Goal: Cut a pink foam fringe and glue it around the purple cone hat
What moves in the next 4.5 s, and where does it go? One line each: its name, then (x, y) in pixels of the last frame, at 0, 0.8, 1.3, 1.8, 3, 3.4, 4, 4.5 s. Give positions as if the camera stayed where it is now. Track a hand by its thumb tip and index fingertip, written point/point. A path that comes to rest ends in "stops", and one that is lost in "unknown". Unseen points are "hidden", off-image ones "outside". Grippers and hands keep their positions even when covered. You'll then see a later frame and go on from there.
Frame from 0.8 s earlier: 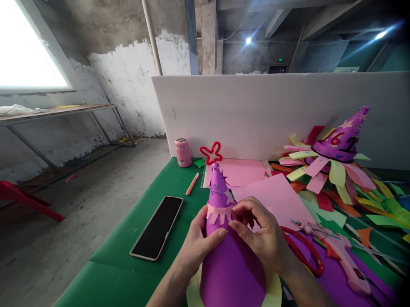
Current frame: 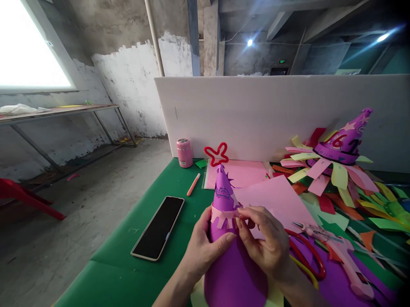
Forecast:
purple cone hat with pink fringe: (230, 240) (231, 239) (222, 240) (219, 234) (219, 233) (218, 233) (218, 233) (211, 228)
left hand: (235, 233)/(228, 211) (230, 232)/(223, 204) (217, 229)/(212, 204) (221, 233)/(208, 204) (222, 232)/(208, 203) (224, 233)/(208, 203) (224, 233)/(209, 203) (216, 221)/(197, 199)
right hand: (242, 222)/(238, 214) (253, 214)/(254, 200) (233, 223)/(233, 220) (229, 223)/(233, 227) (232, 221)/(235, 227) (236, 215)/(241, 222) (238, 213)/(232, 215) (244, 208)/(239, 219)

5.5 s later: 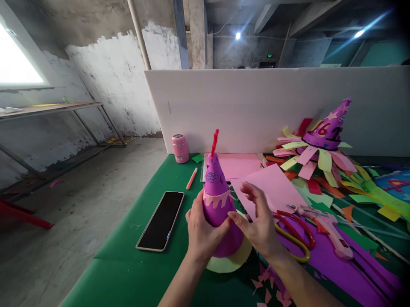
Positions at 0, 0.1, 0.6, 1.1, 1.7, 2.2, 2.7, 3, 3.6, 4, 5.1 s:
purple cone hat with pink fringe: (220, 213) (219, 213) (214, 213) (213, 212) (215, 212) (215, 212) (214, 211) (213, 211) (215, 211) (215, 210) (211, 211)
left hand: (228, 213)/(207, 191) (227, 212)/(205, 190) (221, 210)/(198, 190) (221, 208)/(196, 190) (221, 212)/(198, 189) (224, 212)/(198, 189) (223, 212)/(197, 188) (223, 209)/(198, 190) (220, 209)/(206, 193) (220, 210)/(205, 189) (218, 208)/(196, 189)
right hand: (233, 210)/(243, 186) (233, 210)/(235, 197) (228, 203)/(225, 203) (226, 205)/(223, 204) (230, 201)/(225, 204) (234, 199)/(229, 201) (242, 193)/(236, 195) (242, 198)/(247, 217) (238, 194)/(237, 191) (253, 189)/(254, 208) (228, 207)/(226, 211)

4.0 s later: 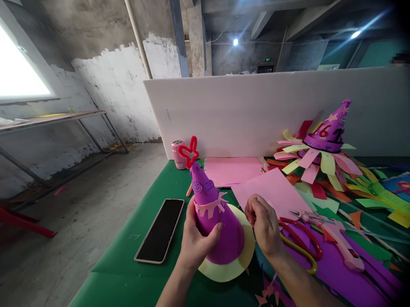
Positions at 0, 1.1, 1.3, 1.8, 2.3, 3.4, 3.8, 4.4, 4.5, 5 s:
left hand: (219, 220)/(204, 197) (218, 218)/(195, 198) (218, 218)/(196, 198) (216, 219)/(195, 198) (216, 218)/(197, 198) (222, 222)/(195, 194) (184, 208)/(190, 211) (182, 211)/(189, 210) (182, 212)/(190, 208) (224, 222)/(196, 193)
right hand: (253, 197)/(254, 218) (228, 217)/(226, 221) (228, 216)/(226, 219) (224, 219)/(224, 222) (227, 219)/(227, 224) (263, 224)/(264, 246) (252, 237)/(245, 239) (252, 229)/(249, 234) (250, 229)/(250, 215) (228, 225)/(229, 223)

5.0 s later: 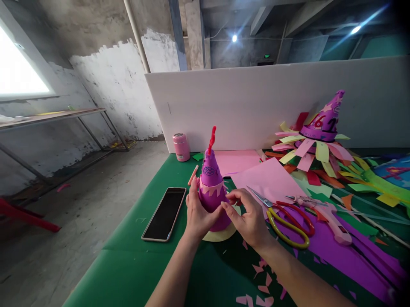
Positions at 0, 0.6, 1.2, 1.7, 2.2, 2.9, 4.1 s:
purple cone hat with pink fringe: (213, 196) (216, 201) (216, 199) (216, 199) (215, 199) (217, 201) (221, 193)
left hand: (223, 202)/(197, 177) (223, 204)/(204, 178) (223, 203)/(206, 177) (224, 202)/(204, 178) (222, 201)/(201, 180) (227, 200)/(201, 183) (223, 181)/(216, 177)
right hand: (226, 202)/(227, 200) (230, 195)/(229, 197) (232, 194)/(230, 197) (233, 194)/(230, 198) (233, 192)/(228, 195) (232, 192)/(228, 191) (232, 184)/(228, 184)

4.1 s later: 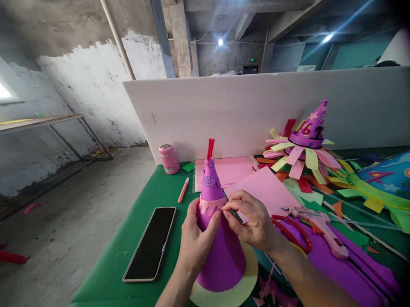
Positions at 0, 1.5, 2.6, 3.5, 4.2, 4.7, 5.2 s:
purple cone hat with pink fringe: (216, 223) (213, 231) stops
left hand: (217, 209)/(209, 200) (224, 225)/(202, 203) (222, 227)/(200, 207) (221, 227)/(199, 206) (218, 224)/(196, 203) (217, 226)/(196, 203) (220, 228)/(198, 206)
right hand: (228, 212)/(222, 213) (236, 217)/(230, 220) (229, 222)/(230, 217) (233, 217)/(233, 223) (233, 224)/(228, 217) (232, 223)/(227, 212) (230, 217)/(233, 201)

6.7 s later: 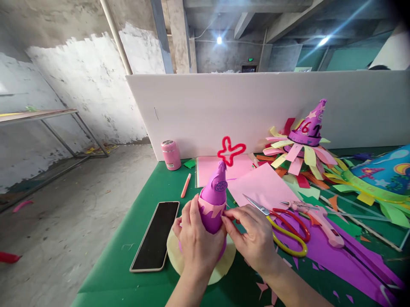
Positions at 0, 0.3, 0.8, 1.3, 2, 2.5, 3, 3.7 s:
purple cone hat with pink fringe: (210, 218) (210, 219) (210, 219) (213, 220) (213, 220) (206, 216) (220, 215) (215, 220)
left hand: (216, 214)/(198, 197) (213, 215)/(197, 197) (217, 214)/(198, 197) (221, 215)/(202, 196) (222, 216)/(201, 196) (216, 211)/(190, 197) (227, 220)/(207, 193) (227, 216)/(210, 202)
right hand: (227, 218)/(226, 219) (226, 218)/(225, 219) (228, 218)/(223, 217) (234, 211)/(231, 213) (230, 205)/(232, 209) (226, 231)/(230, 208) (229, 234)/(233, 194) (236, 220)/(234, 207)

